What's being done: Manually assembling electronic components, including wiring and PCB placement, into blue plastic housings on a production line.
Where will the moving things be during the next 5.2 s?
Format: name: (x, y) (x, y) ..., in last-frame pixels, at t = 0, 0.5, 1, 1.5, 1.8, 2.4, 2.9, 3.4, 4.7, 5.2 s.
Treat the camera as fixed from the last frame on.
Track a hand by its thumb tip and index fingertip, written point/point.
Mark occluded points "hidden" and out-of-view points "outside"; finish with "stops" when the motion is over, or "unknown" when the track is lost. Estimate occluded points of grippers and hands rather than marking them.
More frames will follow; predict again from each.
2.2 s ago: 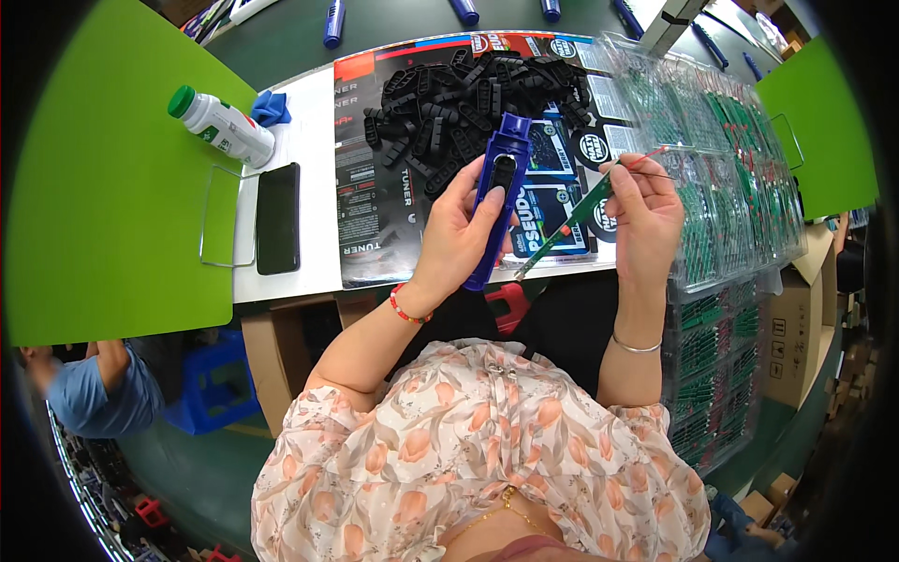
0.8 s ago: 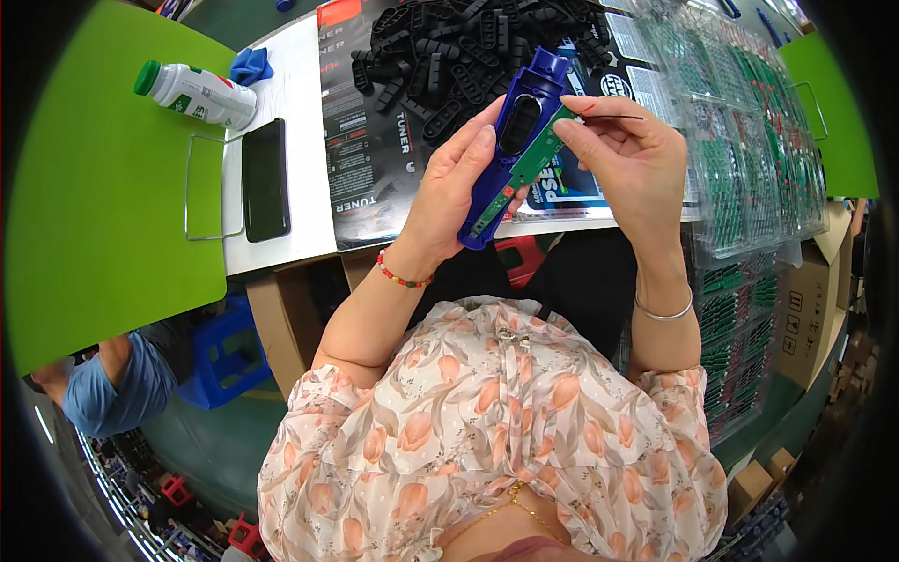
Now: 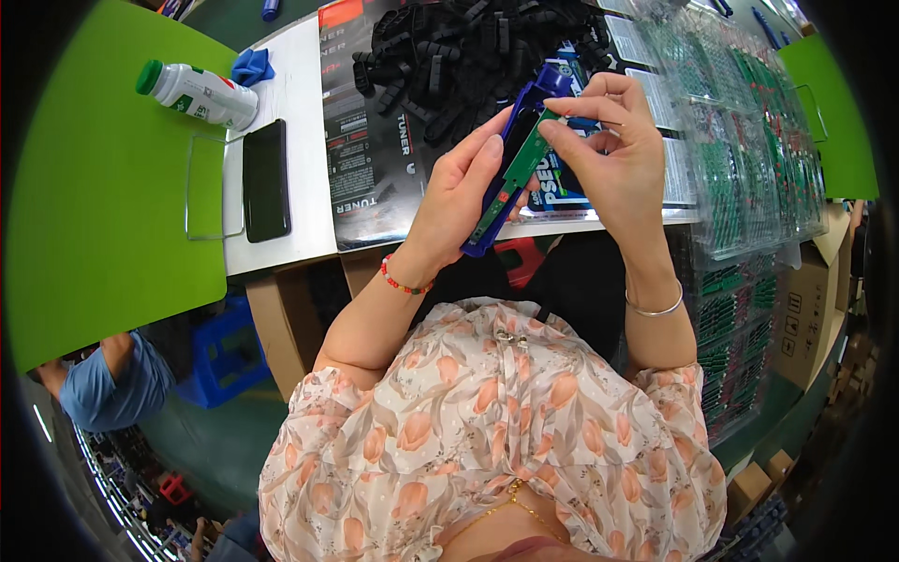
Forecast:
blue plastic housing: (515, 159) (522, 164) (524, 165) (521, 172) (518, 174) (512, 148) outside outside stops
green circuit board with wires: (515, 174) (518, 161) (518, 162) (515, 165) (512, 163) (502, 139) outside outside stops
blue plastic housing: (271, 8) (271, 8) (271, 8) (271, 8) (271, 8) (271, 8) (271, 8) outside (345, 11) (347, 27)
left hand: (498, 141)/(514, 111) (522, 168)/(512, 116) (521, 167)/(513, 116) (524, 168)/(515, 125) (519, 169)/(511, 126) (501, 142)/(490, 104) outside outside/(236, 10) (336, 15)/(317, 13) (286, 0)/outside
right hand: (550, 126)/(554, 102) (540, 137)/(541, 105) (536, 129)/(548, 91) (529, 133)/(534, 108) (522, 134)/(528, 110) (509, 117)/(525, 83) (574, 124)/(586, 88) (582, 143)/(591, 112) (561, 136)/(562, 114) (560, 136)/(561, 115)

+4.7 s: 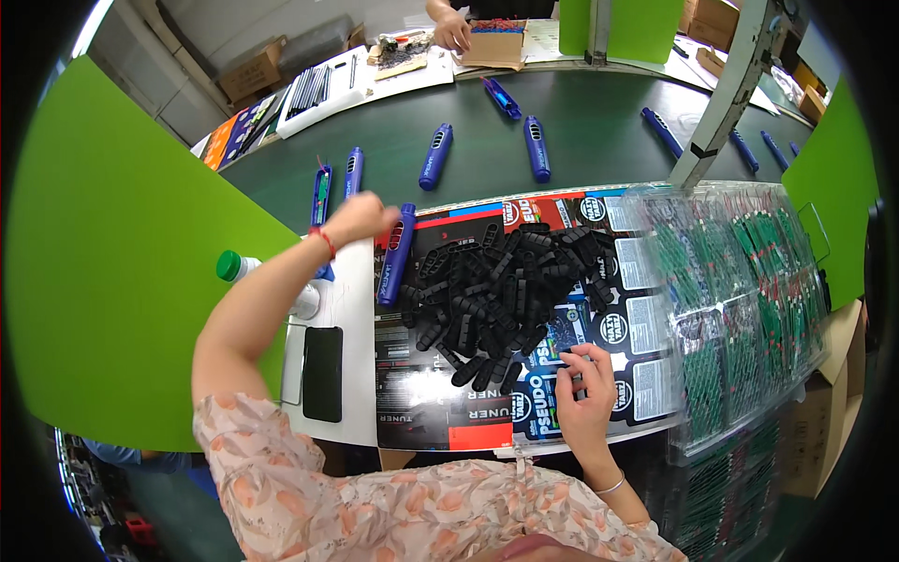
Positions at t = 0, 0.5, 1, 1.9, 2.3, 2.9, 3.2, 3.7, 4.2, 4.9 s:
blue plastic housing: (354, 173) (346, 167) (361, 281) stops
blue plastic housing: (435, 156) (435, 156) (435, 156) (484, 239) (525, 381) (534, 382) (535, 385) (540, 389) (549, 386) (554, 378)
black plastic button insert: hidden hidden hidden (604, 295) (598, 360) (562, 382) (542, 378) (557, 381) (560, 373) (562, 361)
left hand: (388, 222)/(372, 213) (345, 190)/(334, 176) (361, 234)/(355, 213) (467, 259)/(484, 210) (517, 384)/(533, 357) (519, 386)/(535, 357) (519, 391)/(534, 360) (537, 394)/(542, 354) (541, 385)/(554, 351) (538, 372)/(552, 339)
right hand: (563, 372)/(564, 357) (562, 372)/(563, 358) (556, 373)/(558, 357) (605, 306)/(609, 291) (598, 363)/(602, 355) (563, 381)/(564, 359) (549, 381)/(552, 362) (559, 386)/(574, 365) (767, 294)/(770, 292) (629, 379)/(643, 343)

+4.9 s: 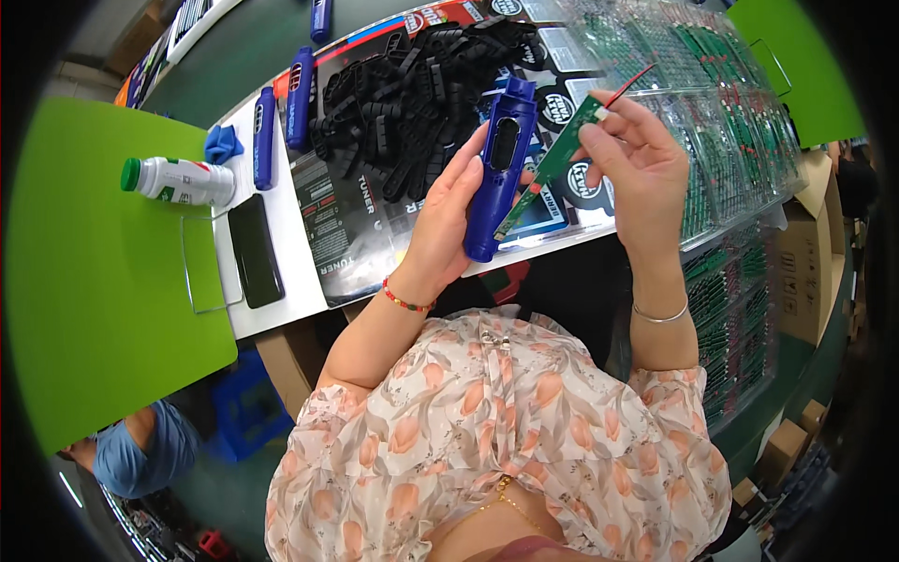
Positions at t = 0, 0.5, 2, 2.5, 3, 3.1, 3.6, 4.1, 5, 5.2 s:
blue plastic housing: (500, 170) (493, 172) (483, 171) outside outside (293, 11) stops
green circuit board with wires: (549, 166) (513, 187) (482, 165) outside outside (293, 11) stops
blue plastic housing: (322, 17) (322, 17) (322, 17) (322, 17) (322, 17) outside hidden (478, 146) (513, 178) (533, 180)
black plastic button insert: hidden hidden hidden hidden hidden (544, 94) (530, 93) (497, 126) (527, 149) (549, 155)
left hand: (475, 156)/(485, 125) (469, 165)/(484, 128) (481, 176)/(473, 128) (329, 15)/outside (313, 15)/(307, 17) (292, 16)/(282, 20) (258, 18)/(245, 8) (445, 143)/(468, 116) (493, 184)/(499, 144) (511, 183)/(521, 143)
right hand: (587, 130)/(591, 90) (534, 154)/(534, 118) (495, 163)/(528, 83) (523, 180)/(559, 115) (541, 119)/(544, 95) (538, 106)/(543, 85) (540, 100)/(542, 81) (517, 115)/(517, 96) (525, 160)/(555, 106) (557, 156)/(580, 105)

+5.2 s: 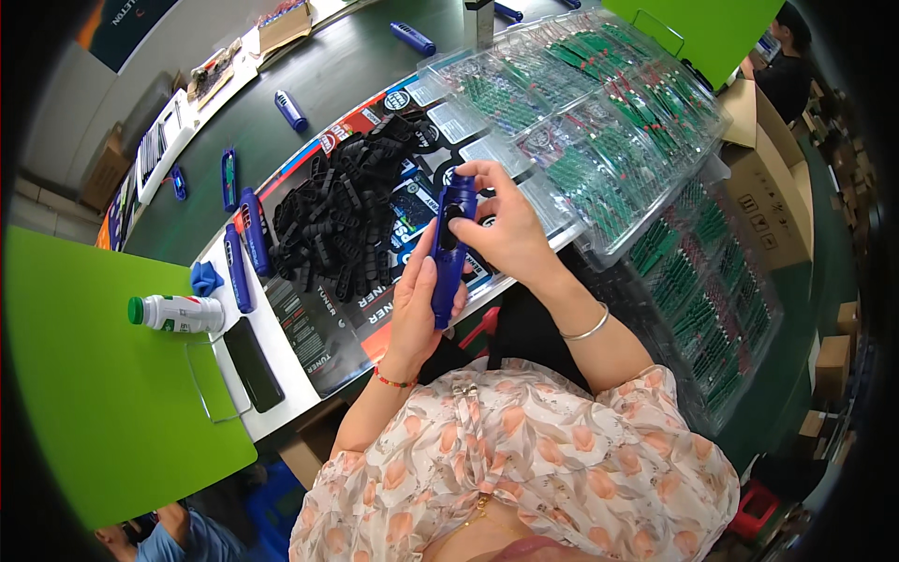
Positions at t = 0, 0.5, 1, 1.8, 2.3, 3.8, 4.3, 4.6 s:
blue plastic housing: (451, 249) (458, 226) (453, 226) (429, 236) (421, 240) (243, 134) (234, 143) (234, 143)
green circuit board with wires: hidden hidden hidden (439, 241) (431, 248) (240, 129) (233, 141) (233, 141)
blue plastic housing: (291, 110) (291, 110) (291, 110) (291, 110) (291, 110) (291, 110) (215, 154) (196, 158)
left hand: (429, 259)/(432, 222) (433, 242)/(436, 209) (428, 238)/(435, 210) (423, 245)/(433, 209) (418, 249)/(427, 212) (266, 134)/(262, 124) (244, 137)/(239, 143) (222, 174)/(213, 170)
right hand: (458, 223)/(465, 172) (538, 137)/(545, 106) (631, 123)/(632, 112) (471, 214)/(468, 177) (462, 221)/(459, 190) (435, 233)/(432, 209) (437, 150)/(441, 136) (440, 136)/(444, 127)

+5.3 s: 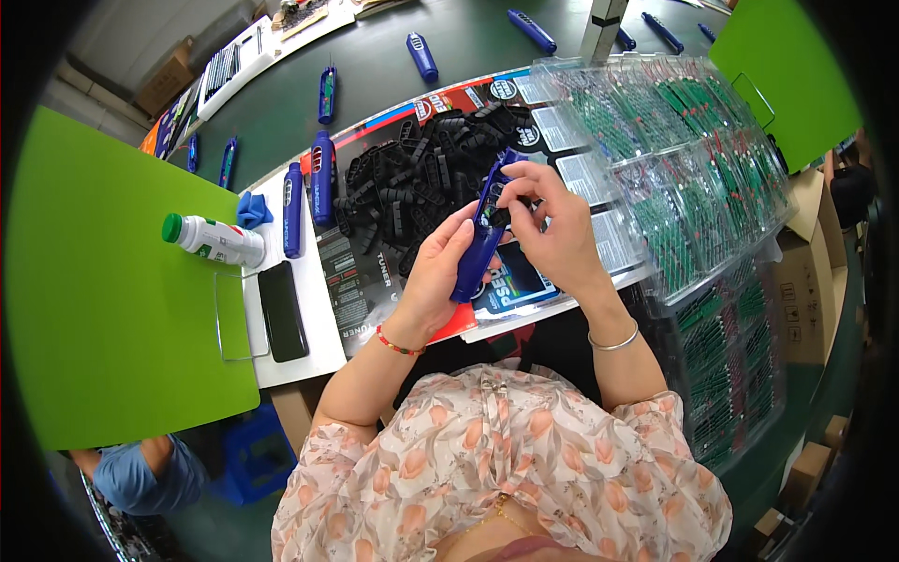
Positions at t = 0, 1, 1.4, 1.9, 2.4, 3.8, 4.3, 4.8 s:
blue plastic housing: (485, 228) (524, 245) (537, 237) (534, 234) (519, 233) (516, 242) (436, 141) (376, 57)
black plastic button insert: (501, 214) (515, 222) (517, 221) (519, 219) (523, 211) hidden hidden hidden
green circuit board with wires: hidden hidden hidden hidden (539, 247) (513, 240) (435, 133) (376, 51)
left hand: (468, 220)/(483, 201) (491, 243)/(495, 210) (497, 238)/(502, 208) (499, 233)/(506, 205) (495, 232)/(506, 201) (505, 251)/(506, 213) (436, 156)/(426, 129) (374, 71)/(372, 68)
right hand: (517, 199)/(510, 175) (518, 228)/(525, 174) (709, 154)/(709, 148) (735, 155)/(738, 152) (570, 209)/(571, 192) (531, 221)/(534, 196) (533, 230)/(561, 172) (546, 207)/(547, 188)

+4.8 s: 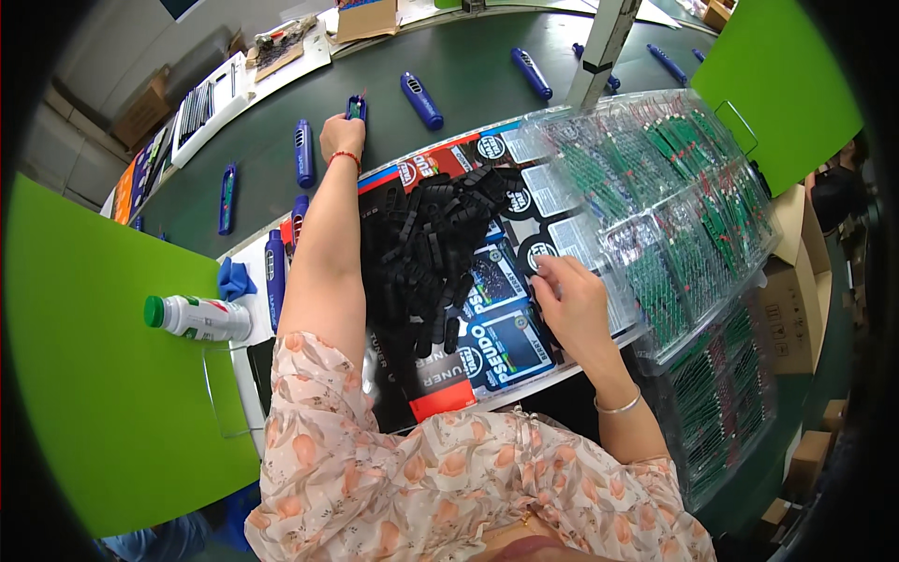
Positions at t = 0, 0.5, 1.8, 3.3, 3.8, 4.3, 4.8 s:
blue plastic housing: (355, 119) (299, 227) stops
green circuit board with wires: (355, 112) (299, 227) stops
blue plastic housing: (305, 152) (288, 145) (510, 352) (515, 345) (508, 351) stops
black plastic button insert: hidden (506, 220) (512, 313) (509, 293) (510, 301) stops
green circuit board with wires: hidden hidden hidden (587, 297) (525, 337) (519, 342) (512, 342)
left hand: (351, 121)/(349, 116) (288, 150)/(284, 150) (481, 320)/(494, 292) (488, 301)/(497, 269) (489, 313)/(499, 275) stops
right hand: (539, 278)/(540, 259) (513, 231)/(517, 214) (516, 312)/(514, 291) (643, 265)/(644, 232) (556, 307)/(554, 278) (549, 312)/(546, 284) (541, 310)/(535, 287)

